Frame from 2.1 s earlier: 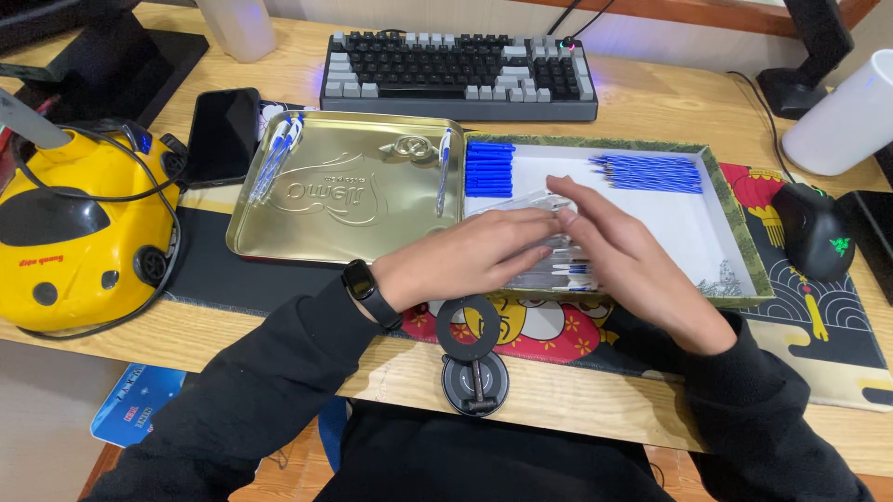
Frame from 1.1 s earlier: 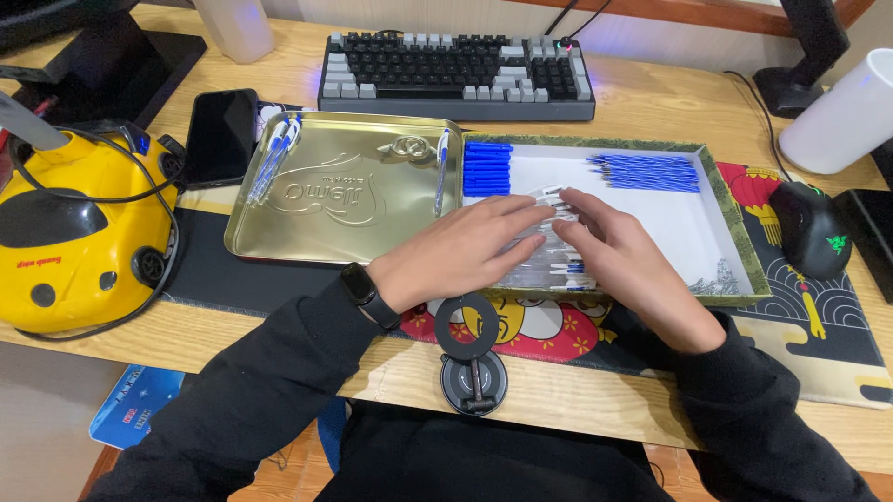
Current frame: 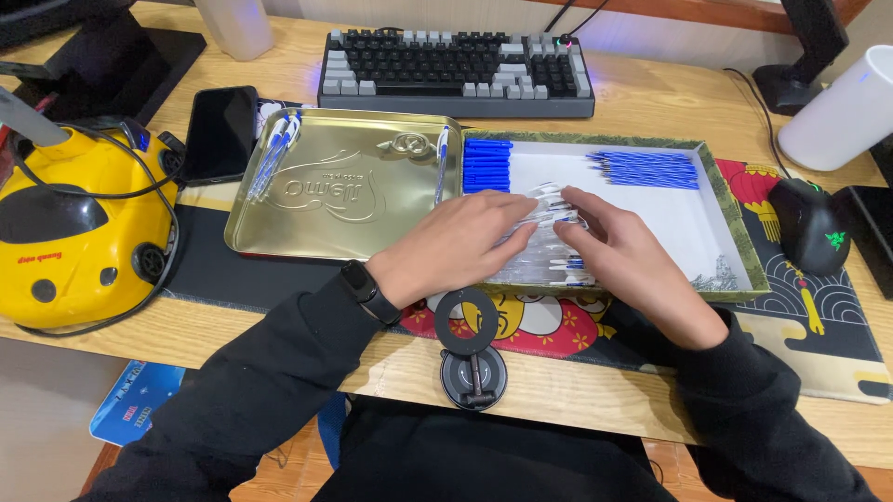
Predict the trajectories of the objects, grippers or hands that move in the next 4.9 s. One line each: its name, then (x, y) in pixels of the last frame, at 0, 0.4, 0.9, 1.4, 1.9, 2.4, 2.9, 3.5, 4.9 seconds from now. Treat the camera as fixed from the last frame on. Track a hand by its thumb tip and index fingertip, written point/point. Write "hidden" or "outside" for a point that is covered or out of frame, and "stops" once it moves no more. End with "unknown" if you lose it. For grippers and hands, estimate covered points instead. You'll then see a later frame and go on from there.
left hand: (534, 230)/(536, 214) (530, 228)/(536, 216) (548, 263)/(549, 210) (547, 272)/(548, 192) (558, 291)/(550, 204) (552, 289)/(552, 199) (554, 288)/(558, 206) (557, 286)/(553, 210) (551, 241)/(535, 228)
right hand: (560, 227)/(565, 194) (549, 207)/(560, 180) (547, 223)/(560, 181) (560, 217)/(578, 172) (547, 210)/(569, 174) (566, 199)/(569, 170) (555, 215)/(562, 181) (540, 220)/(549, 206) (556, 210)/(540, 225)

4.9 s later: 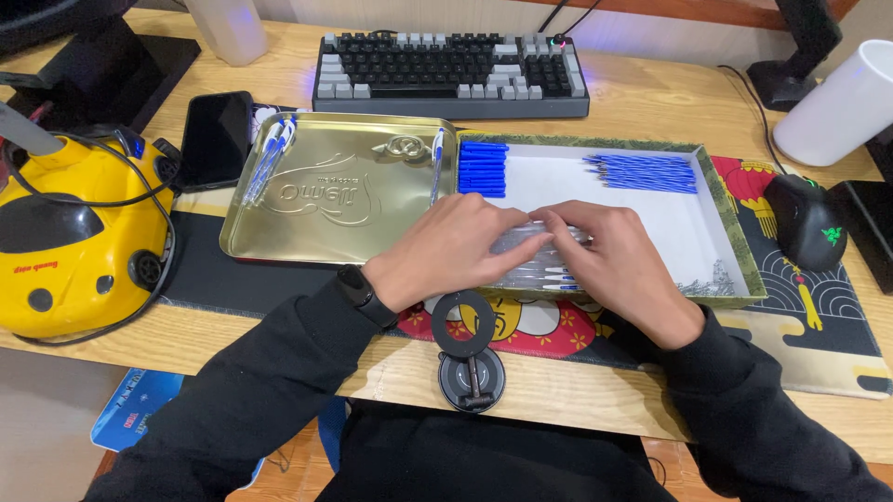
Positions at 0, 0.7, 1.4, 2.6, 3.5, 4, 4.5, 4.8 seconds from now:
left hand: (543, 243)/(528, 231) (536, 230)/(531, 230) (531, 227)/(537, 232) (534, 224)/(529, 216) (527, 213)/(527, 210) (408, 141)/(394, 134) (378, 161)/(375, 147) (335, 159)/(310, 160)
right hand: (548, 212)/(533, 227) (547, 220)/(532, 206) (549, 207)/(532, 185) (545, 220)/(529, 204) (545, 219)/(527, 204) (574, 204)/(558, 177) (595, 195)/(581, 166) (602, 188)/(589, 159)

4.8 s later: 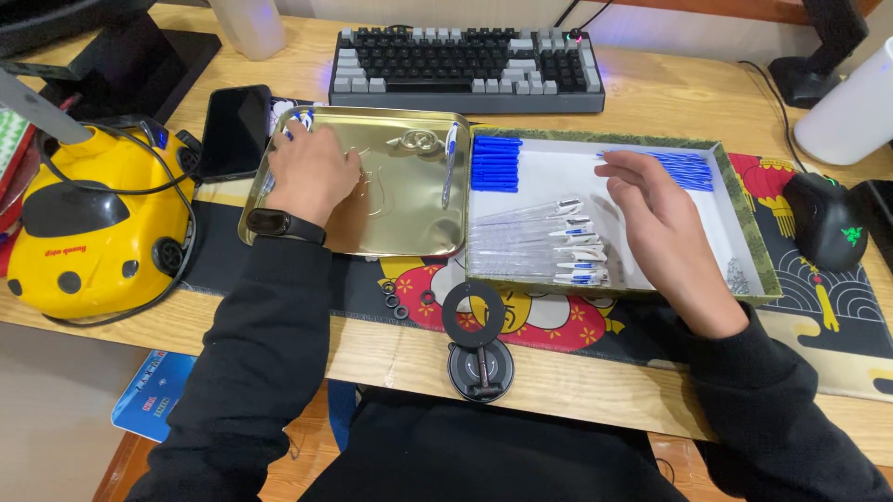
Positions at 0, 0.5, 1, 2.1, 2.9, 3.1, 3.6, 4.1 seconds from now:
bunch of blue and white pens: (286, 151) (305, 148) (382, 161) (384, 163) (386, 162) (386, 161) (392, 154) (430, 167)
small metal spring: hidden hidden (615, 262) (644, 272) stops
left hand: (352, 153)/(327, 154) (337, 153)/(329, 144) (382, 165)/(375, 160) (385, 164)/(377, 156) (384, 165)/(376, 159) (385, 162)/(375, 160) (390, 175)/(372, 175) (425, 173)/(418, 178)
right hand: (618, 184)/(605, 155) (617, 185)/(603, 157) (619, 246)/(611, 245) (650, 272)/(651, 282) (668, 278)/(664, 277) (684, 270)/(683, 282) (662, 236)/(672, 262) (624, 220)/(620, 237)

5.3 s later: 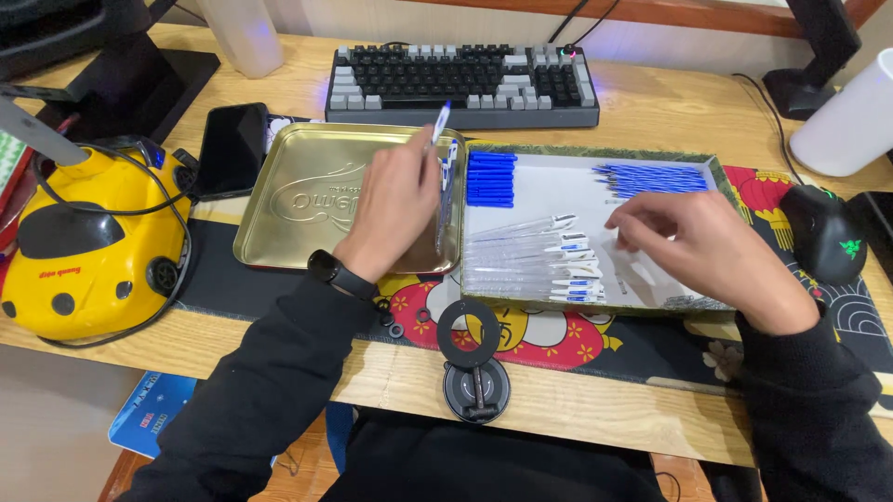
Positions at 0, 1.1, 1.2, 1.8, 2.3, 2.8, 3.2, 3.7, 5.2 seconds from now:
clear pen with white clip: (434, 139) (545, 205) (545, 204) (535, 198) (544, 197) (547, 205) (511, 207) (460, 214) (456, 218)
blue pen grip section: hidden hidden hidden hidden hidden hidden (565, 196) (522, 156) (479, 150)
left hand: (430, 153)/(442, 134) (540, 218)/(564, 192) (541, 217)/(564, 192) (528, 210)/(549, 183) (530, 207)/(558, 181) (543, 215)/(574, 181) (536, 213)/(558, 189) (527, 199)/(520, 204) (521, 203)/(517, 204)
right hand: (616, 220)/(613, 240) (572, 230)/(551, 246) (565, 229)/(548, 250) (543, 232)/(541, 253) (616, 177)/(604, 229) (572, 199)/(568, 251) (585, 188)/(577, 219) (546, 160)/(539, 155) (493, 152)/(494, 150)

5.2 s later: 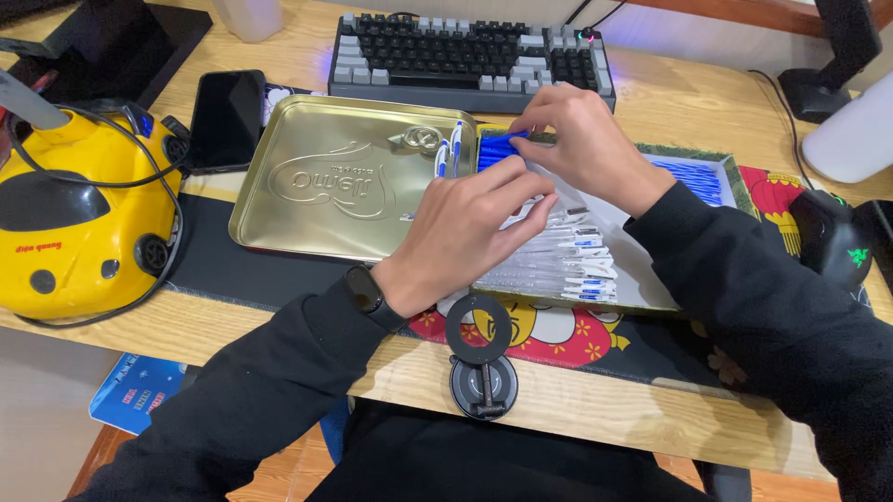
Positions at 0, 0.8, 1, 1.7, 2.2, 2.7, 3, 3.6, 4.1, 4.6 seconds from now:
clear pen with white clip: (477, 209) (477, 209) (478, 210) (489, 184) (459, 152) (453, 161) (458, 163) (468, 162) (484, 154) (516, 192)
left hand: (548, 198)/(543, 198) (548, 198)/(543, 198) (550, 200)/(544, 200) (525, 157)/(541, 173) (467, 113)/(497, 123) (479, 117)/(498, 135) (488, 121)/(503, 138) (488, 133)/(509, 135) (512, 148)/(507, 140) (532, 206)/(532, 190)
right hand: (511, 139)/(512, 136) (509, 144)/(512, 141) (509, 140)/(512, 141) (521, 204)/(528, 192) (512, 213)/(518, 212) (501, 201)/(510, 204) (496, 189)/(515, 195) (500, 187)/(520, 188) (511, 188)/(516, 187) (560, 194)/(547, 188)

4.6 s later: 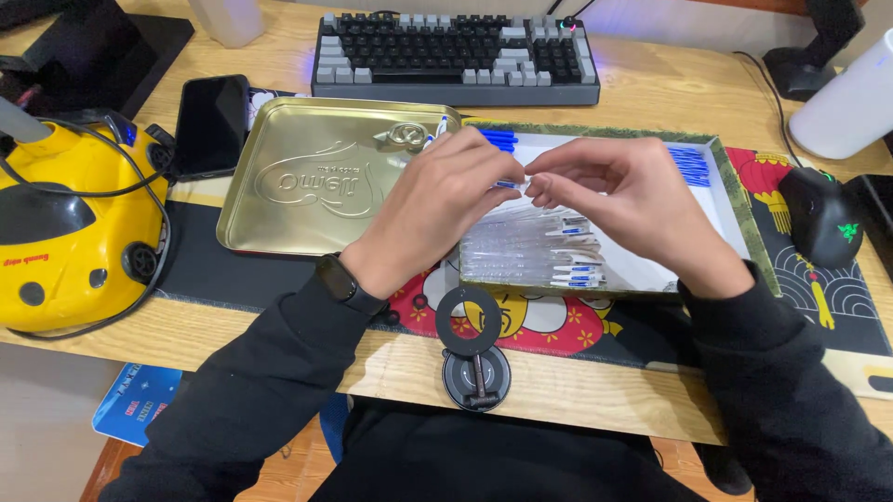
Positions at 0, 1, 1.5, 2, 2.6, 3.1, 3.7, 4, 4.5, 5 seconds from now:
clear pen with white clip: (495, 184) (480, 180) (469, 185) (465, 189) (466, 192) (464, 190) (462, 190) (461, 189) (463, 189) (467, 194)
thin blue ink refill: hidden (540, 177) (577, 172) (661, 171) (647, 197) (641, 192) (645, 183) (645, 179) (653, 182) (662, 184)
small metal spring: hidden hidden (616, 204) (616, 204) (616, 204) (616, 204) (616, 204) (616, 204) (623, 214) (689, 266)
left hand: (513, 198)/(511, 181) (501, 169)/(533, 164) (523, 180)/(511, 180) (515, 175)/(506, 175) (515, 174)/(505, 176) (510, 171)/(504, 172) (509, 170)/(503, 171) (509, 169)/(502, 170) (510, 169)/(505, 168) (514, 173)/(510, 174)
right hand: (537, 183)/(525, 179) (550, 182)/(539, 187) (630, 170)/(621, 172) (721, 175)/(711, 171) (681, 216)/(685, 221) (666, 212)/(672, 203) (677, 191)/(668, 192) (680, 188)/(674, 189) (624, 212)/(628, 198) (699, 262)/(687, 268)

